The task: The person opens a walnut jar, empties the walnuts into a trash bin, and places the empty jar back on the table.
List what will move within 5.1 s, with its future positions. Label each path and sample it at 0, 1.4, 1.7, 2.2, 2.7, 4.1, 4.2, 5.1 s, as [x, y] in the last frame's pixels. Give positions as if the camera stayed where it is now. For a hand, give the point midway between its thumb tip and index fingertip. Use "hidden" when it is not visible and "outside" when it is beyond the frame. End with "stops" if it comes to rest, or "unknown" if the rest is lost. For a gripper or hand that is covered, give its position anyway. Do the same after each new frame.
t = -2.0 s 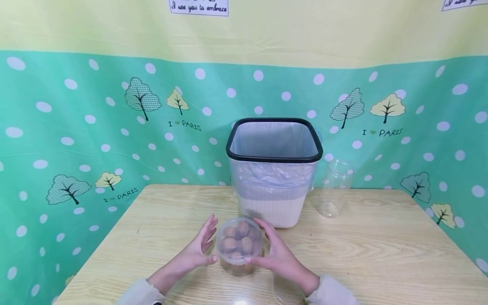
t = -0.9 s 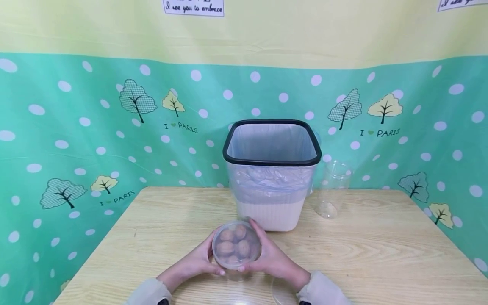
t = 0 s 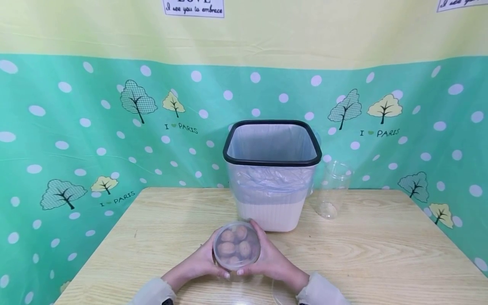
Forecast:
clear plastic walnut jar: [236, 251] [246, 241] [255, 236] [267, 227] [269, 228] [268, 230] [268, 229] [266, 233]
translucent round jar lid: [236, 244] [247, 234] [256, 228] [272, 219] [275, 220] [275, 224] stops
left hand: [227, 251] [235, 238] [243, 233] [255, 221] [263, 224] [264, 229] [264, 229] [260, 229]
right hand: [243, 245] [253, 235] [264, 231] [280, 222] [282, 223] [282, 225] [282, 225] [279, 228]

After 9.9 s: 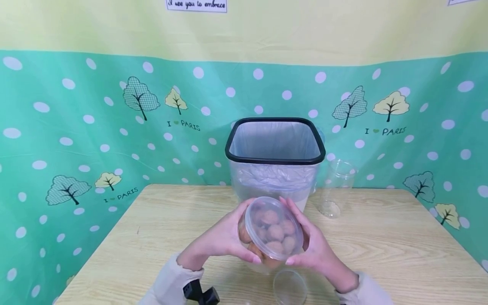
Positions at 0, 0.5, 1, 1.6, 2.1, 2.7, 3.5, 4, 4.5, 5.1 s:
clear plastic walnut jar: [268, 235] [270, 237] [271, 235] [267, 228] [265, 225] [265, 225] [265, 227] [264, 227] [266, 229] [267, 233]

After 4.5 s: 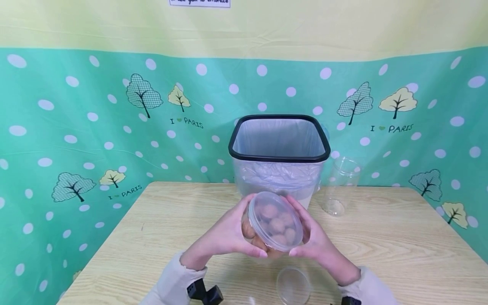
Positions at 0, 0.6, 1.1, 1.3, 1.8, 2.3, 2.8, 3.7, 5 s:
right hand: [287, 222] [289, 223] [295, 219] [295, 213] [285, 221] [280, 222] [283, 223] [287, 222] [295, 222]

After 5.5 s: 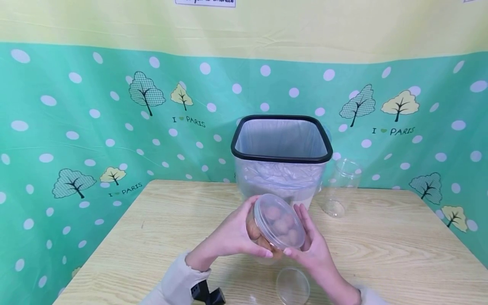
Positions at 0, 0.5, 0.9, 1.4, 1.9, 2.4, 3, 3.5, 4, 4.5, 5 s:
right hand: [292, 224] [286, 225] [284, 227] [284, 225] [284, 224] [285, 220] [288, 222] [287, 225] [290, 227] [291, 226] [289, 211]

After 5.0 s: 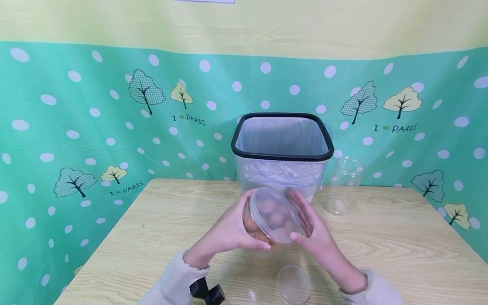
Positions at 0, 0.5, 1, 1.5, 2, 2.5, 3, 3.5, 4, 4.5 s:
clear plastic walnut jar: [269, 222] [268, 218] [268, 218] [268, 219] [268, 221] [268, 226] [270, 234] [271, 232] [269, 220] [269, 219]
translucent round jar lid: [276, 214] [275, 211] [275, 212] [275, 212] [274, 214] [274, 219] [276, 227] [278, 224] [276, 213] [275, 212]
right hand: [290, 210] [281, 215] [281, 215] [281, 215] [281, 216] [283, 217] [288, 223] [296, 215] [289, 217] [286, 218]

